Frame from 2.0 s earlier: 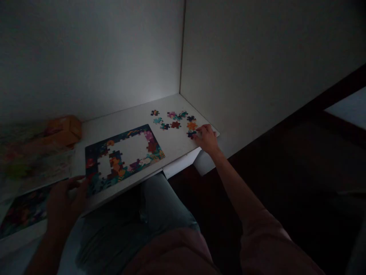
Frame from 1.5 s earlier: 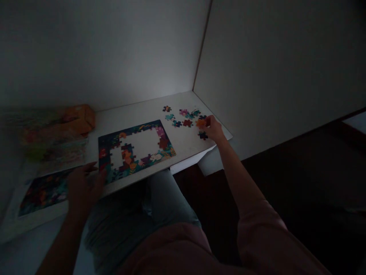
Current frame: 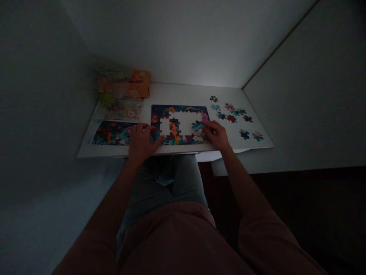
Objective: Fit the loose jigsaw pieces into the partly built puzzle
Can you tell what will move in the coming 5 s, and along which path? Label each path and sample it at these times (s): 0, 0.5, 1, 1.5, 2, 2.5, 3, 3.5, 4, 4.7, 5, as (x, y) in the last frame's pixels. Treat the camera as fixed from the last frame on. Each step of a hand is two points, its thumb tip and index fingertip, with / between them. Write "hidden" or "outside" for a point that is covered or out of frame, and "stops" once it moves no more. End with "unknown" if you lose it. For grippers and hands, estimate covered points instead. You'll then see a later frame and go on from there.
teal and orange jigsaw piece: (198, 126) (196, 131) (198, 131) (213, 118) (222, 119) (222, 118) (223, 119) (222, 120) stops
dark red jigsaw piece: (207, 128) (207, 128) (207, 128) (207, 128) (207, 128) (208, 128) (190, 122) (154, 130) (156, 134) (163, 133) (165, 133)
left hand: (159, 135)/(156, 130) (161, 135)/(160, 130) (162, 136)/(158, 130) (161, 136)/(157, 130) (208, 135)/(201, 125) (215, 136)/(209, 127) (191, 125)/(193, 112) (154, 130)/(154, 125) (162, 143)/(157, 131) (167, 138)/(161, 132) (170, 137)/(163, 131)
right hand: (203, 129)/(200, 126) (198, 131)/(198, 127) (198, 132)/(204, 126) (216, 122)/(220, 117) (224, 122)/(228, 119) (224, 122)/(232, 120) (224, 122)/(234, 120) (222, 124)/(233, 121) (223, 126)/(231, 121) stops

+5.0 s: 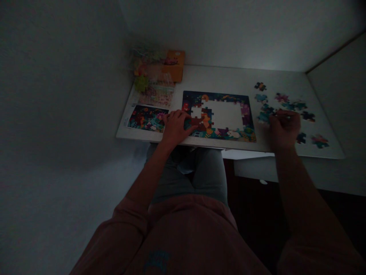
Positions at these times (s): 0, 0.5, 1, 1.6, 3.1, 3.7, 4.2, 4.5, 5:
dark red jigsaw piece: (195, 122) (196, 124) (192, 122) (189, 118) (196, 123) (197, 123) (196, 122) (196, 122) (187, 110)
left hand: (200, 127)/(193, 120) (192, 131)/(201, 120) (197, 130)/(195, 119) (191, 122)/(189, 114) (194, 126)/(193, 119) (195, 125)/(195, 118) (197, 128)/(196, 117) (198, 128)/(195, 117) (184, 114)/(178, 106)

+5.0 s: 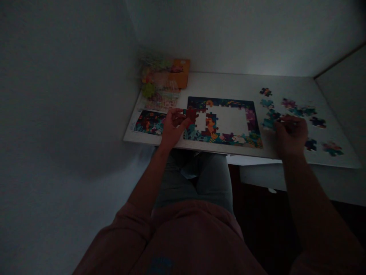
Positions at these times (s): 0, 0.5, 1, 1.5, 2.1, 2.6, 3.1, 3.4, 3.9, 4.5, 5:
teal and orange jigsaw piece: (271, 122) (269, 122) (269, 123) (268, 123) (265, 123) (263, 123) stops
dark red jigsaw piece: (192, 115) (189, 114) (188, 115) (191, 115) (192, 115) (191, 116) (201, 114) stops
left hand: (189, 118)/(183, 111) (190, 119)/(182, 111) (190, 119)/(180, 109) (191, 119)/(182, 114) (191, 120)/(184, 114) (195, 121)/(189, 112) (204, 115)/(199, 111) (207, 117)/(200, 113) (209, 117)/(203, 114) (205, 120)/(204, 112) (203, 122)/(200, 112)
right hand: (271, 126)/(285, 123) (271, 128)/(284, 121) (268, 125)/(284, 123) (271, 128)/(285, 123) (267, 127)/(278, 123) (265, 127)/(273, 122) stops

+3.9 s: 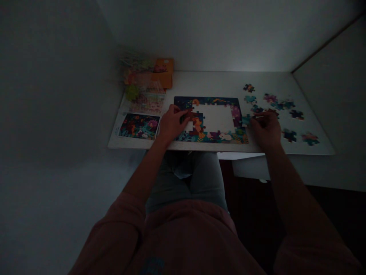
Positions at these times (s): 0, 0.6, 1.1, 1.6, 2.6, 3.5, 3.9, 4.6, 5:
dark red jigsaw piece: (190, 116) (191, 116) (189, 116) (187, 114) (178, 111) (185, 107) (182, 106) (186, 108) (187, 108)
left hand: (195, 118)/(190, 114) (192, 120)/(191, 112) (191, 122)/(187, 112) (190, 122)/(188, 110) (174, 100)/(169, 98) (181, 106)/(177, 103) (180, 108)/(178, 99) (184, 111)/(184, 104) (183, 112)/(181, 101)
right hand: (249, 122)/(256, 118) (250, 122)/(256, 117) (250, 122)/(255, 117) (250, 122)/(256, 117) (250, 122)/(255, 118) (249, 123)/(253, 118) (247, 123)/(253, 118) (246, 124)/(255, 120) (220, 122)/(219, 117)

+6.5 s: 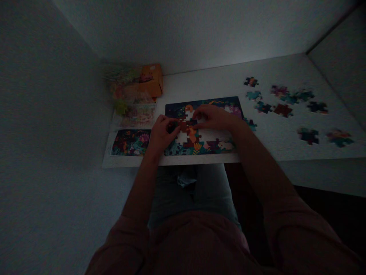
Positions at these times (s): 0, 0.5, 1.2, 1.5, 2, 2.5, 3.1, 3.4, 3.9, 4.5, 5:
teal and orange jigsaw piece: (250, 125) (250, 125) (250, 125) (250, 125) (250, 125) (246, 126) (228, 132) stops
left hand: (183, 127)/(180, 124) (183, 125)/(180, 124) (186, 127)/(184, 122) (182, 125)/(182, 125) (176, 121)/(174, 120) (173, 118)/(171, 121) (174, 118)/(172, 121) (177, 117)/(173, 121) (177, 119)/(172, 122) stops
right hand: (193, 128)/(194, 121) (189, 126)/(193, 120) (188, 128)/(185, 129) (191, 116)/(191, 114) (251, 125)/(251, 117) (244, 130)/(246, 121) (229, 134)/(230, 125) (229, 133)/(228, 123) (231, 130)/(227, 123) (231, 131)/(227, 123) (233, 130)/(229, 128)

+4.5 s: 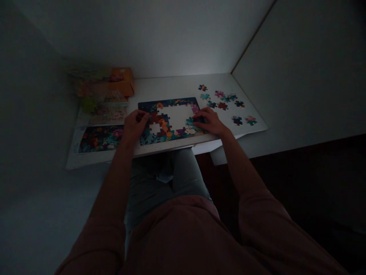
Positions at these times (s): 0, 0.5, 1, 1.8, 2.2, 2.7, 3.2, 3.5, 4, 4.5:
dark blue jigsaw piece: (237, 121) (237, 121) (232, 118) (222, 114) (189, 115) stops

